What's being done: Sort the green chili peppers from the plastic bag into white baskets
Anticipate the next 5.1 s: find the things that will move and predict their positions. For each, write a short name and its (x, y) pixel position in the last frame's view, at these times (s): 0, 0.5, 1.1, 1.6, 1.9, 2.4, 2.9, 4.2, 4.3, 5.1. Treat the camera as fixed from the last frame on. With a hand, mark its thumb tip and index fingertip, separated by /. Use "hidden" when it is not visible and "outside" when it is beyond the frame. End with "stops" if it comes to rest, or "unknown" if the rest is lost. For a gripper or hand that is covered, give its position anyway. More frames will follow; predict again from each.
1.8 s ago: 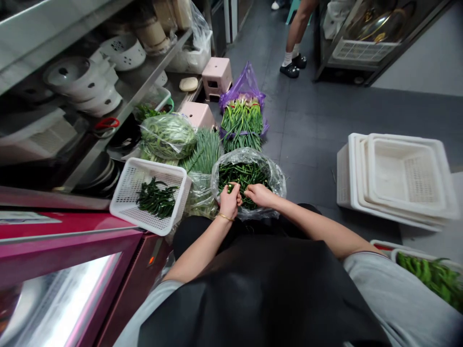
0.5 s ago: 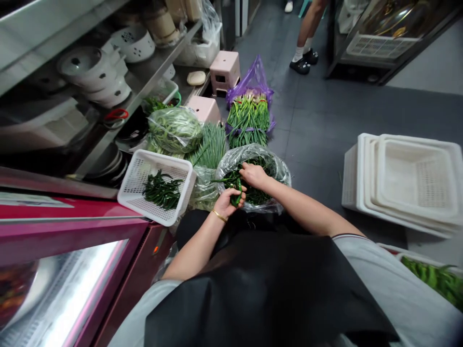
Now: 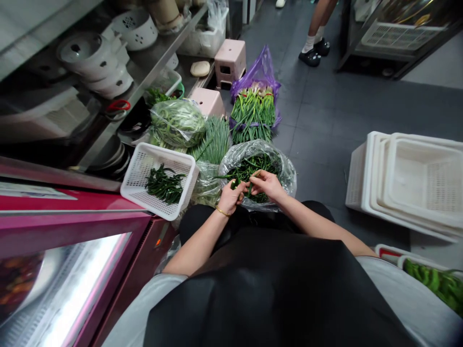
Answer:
handful of green chili peppers: (236, 184) (238, 207) (225, 178) (237, 188) (229, 174) (251, 202) (238, 188) (235, 190) (234, 195) (161, 186)
left hand: (250, 183)/(245, 185) (246, 213)/(242, 212) (228, 183)/(227, 179) (253, 192)/(249, 189) (241, 175)/(239, 172) (261, 202)/(256, 198) (251, 185)/(245, 182) (247, 185)/(242, 184) (245, 191)/(240, 189) (186, 170)/(177, 162)
right hand: (248, 180)/(250, 182) (245, 197)/(256, 206) (233, 179)/(237, 185) (254, 160)/(252, 161) (257, 155)/(257, 157) (252, 183)/(255, 184) (257, 177)/(262, 180) (247, 191)/(250, 190) (246, 200)/(250, 203) (242, 176)/(243, 171)

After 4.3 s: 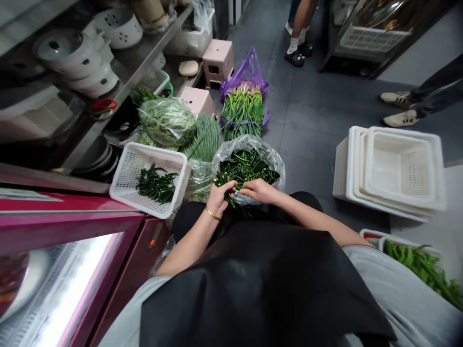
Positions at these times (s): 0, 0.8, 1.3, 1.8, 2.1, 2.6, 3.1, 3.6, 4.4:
handful of green chili peppers: (226, 187) (152, 183) hidden hidden hidden hidden hidden hidden hidden
handful of green chili peppers: hidden hidden (234, 192) (219, 187) (228, 188) (230, 186) (211, 185) (224, 177) (223, 184)
left hand: (236, 182)/(232, 181) (177, 166)/(168, 159) (234, 188)/(234, 187) (226, 184)/(224, 187) (232, 179)/(233, 183) (230, 175)/(231, 180) (215, 180)/(216, 179) (236, 174)/(233, 179) (225, 170)/(225, 177)
right hand: (238, 192)/(242, 195) (233, 169)/(234, 165) (240, 196)/(247, 204) (223, 170)/(227, 169) (229, 172)/(234, 169) (235, 187)/(238, 188) (229, 172)/(231, 170) (238, 173)/(238, 168) (232, 191)/(236, 196)

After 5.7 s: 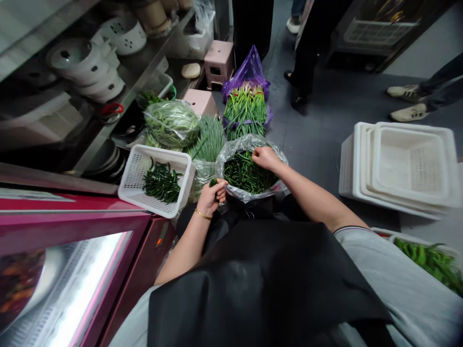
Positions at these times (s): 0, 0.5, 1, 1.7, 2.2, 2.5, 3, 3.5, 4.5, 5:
handful of green chili peppers: (215, 185) (240, 183) (219, 192) (226, 178) (240, 170) (244, 189) (235, 197) (236, 172) (232, 181) (236, 180)
left hand: (228, 183)/(227, 184) (251, 188)/(245, 193) (226, 186)/(224, 185) (234, 173)/(232, 172) (251, 172)/(246, 169) (257, 197)/(250, 194) (247, 199)/(245, 196) (246, 179)/(241, 172) (242, 176)/(237, 177) (248, 178)/(245, 178)
right hand: (252, 158)/(251, 160) (245, 181)/(248, 183) (241, 184)/(244, 185) (237, 162)/(243, 157) (252, 173)/(256, 176) (251, 202)/(253, 201) (242, 178)/(244, 169) (246, 172)/(247, 178) (256, 159)/(261, 158) (244, 177)/(247, 184)

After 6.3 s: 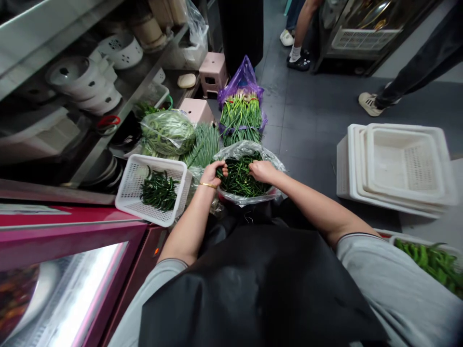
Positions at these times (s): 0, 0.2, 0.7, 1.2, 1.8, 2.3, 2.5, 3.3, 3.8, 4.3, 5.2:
handful of green chili peppers: (219, 173) (219, 167) (223, 179) (227, 173) (224, 171) (219, 183) (227, 185) (192, 171) (161, 189) hidden hidden
handful of green chili peppers: hidden hidden hidden hidden hidden hidden hidden hidden hidden (240, 187) (227, 168)
left hand: (227, 161)/(224, 162) (225, 158)/(224, 157) (235, 176)/(230, 171) (240, 173)/(233, 169) (235, 172)/(231, 165) (224, 180)/(224, 172) (235, 182)/(233, 175) (205, 171)/(198, 164) (213, 171)/(211, 161) (247, 190)/(246, 195) (236, 166)/(235, 168)
right hand: (250, 172)/(252, 171) (255, 177)/(257, 178) (245, 173)/(249, 171) (243, 181)/(245, 184) (239, 175)/(241, 174) (252, 181)/(258, 178) (249, 175)/(253, 174) (249, 185)/(251, 184) (257, 167)/(257, 169) (251, 170)/(248, 170) (243, 162)/(240, 161)

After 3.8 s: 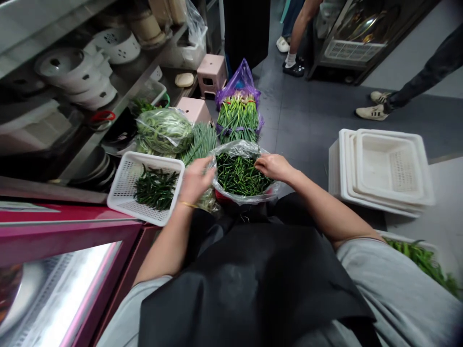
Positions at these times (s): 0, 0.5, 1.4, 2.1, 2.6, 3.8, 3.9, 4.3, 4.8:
handful of green chili peppers: hidden (239, 185) (225, 167) (235, 165) (218, 167) (229, 173) (227, 174) (157, 176) hidden
left hand: (212, 169)/(210, 160) (246, 188)/(245, 193) (234, 165)/(233, 167) (242, 162)/(243, 167) (227, 164)/(223, 162) (242, 170)/(241, 174) (240, 172)/(239, 172) (170, 177)/(161, 169) (240, 194)/(240, 181)
right hand: (255, 166)/(255, 168) (249, 170)/(246, 170) (241, 161)/(238, 160) (239, 157)/(242, 160) (245, 167)/(242, 167) (241, 161)/(243, 164) (245, 157)/(247, 161) (245, 170)/(237, 165) (259, 174)/(254, 167)

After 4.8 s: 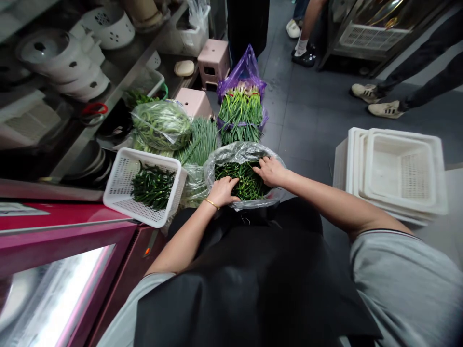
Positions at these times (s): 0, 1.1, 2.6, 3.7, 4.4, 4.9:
handful of green chili peppers: hidden hidden (245, 193) (232, 182) (240, 175) (231, 182)
left hand: (240, 198)/(240, 183) (225, 169)/(225, 161) (250, 194)/(248, 195) (235, 169)/(234, 176) (251, 177)/(245, 175) (238, 180)/(237, 181)
right hand: (260, 177)/(255, 168) (253, 173)/(247, 156) (245, 194)/(250, 201) (243, 185)/(246, 192) (253, 162)/(257, 167) (251, 180)/(257, 180)

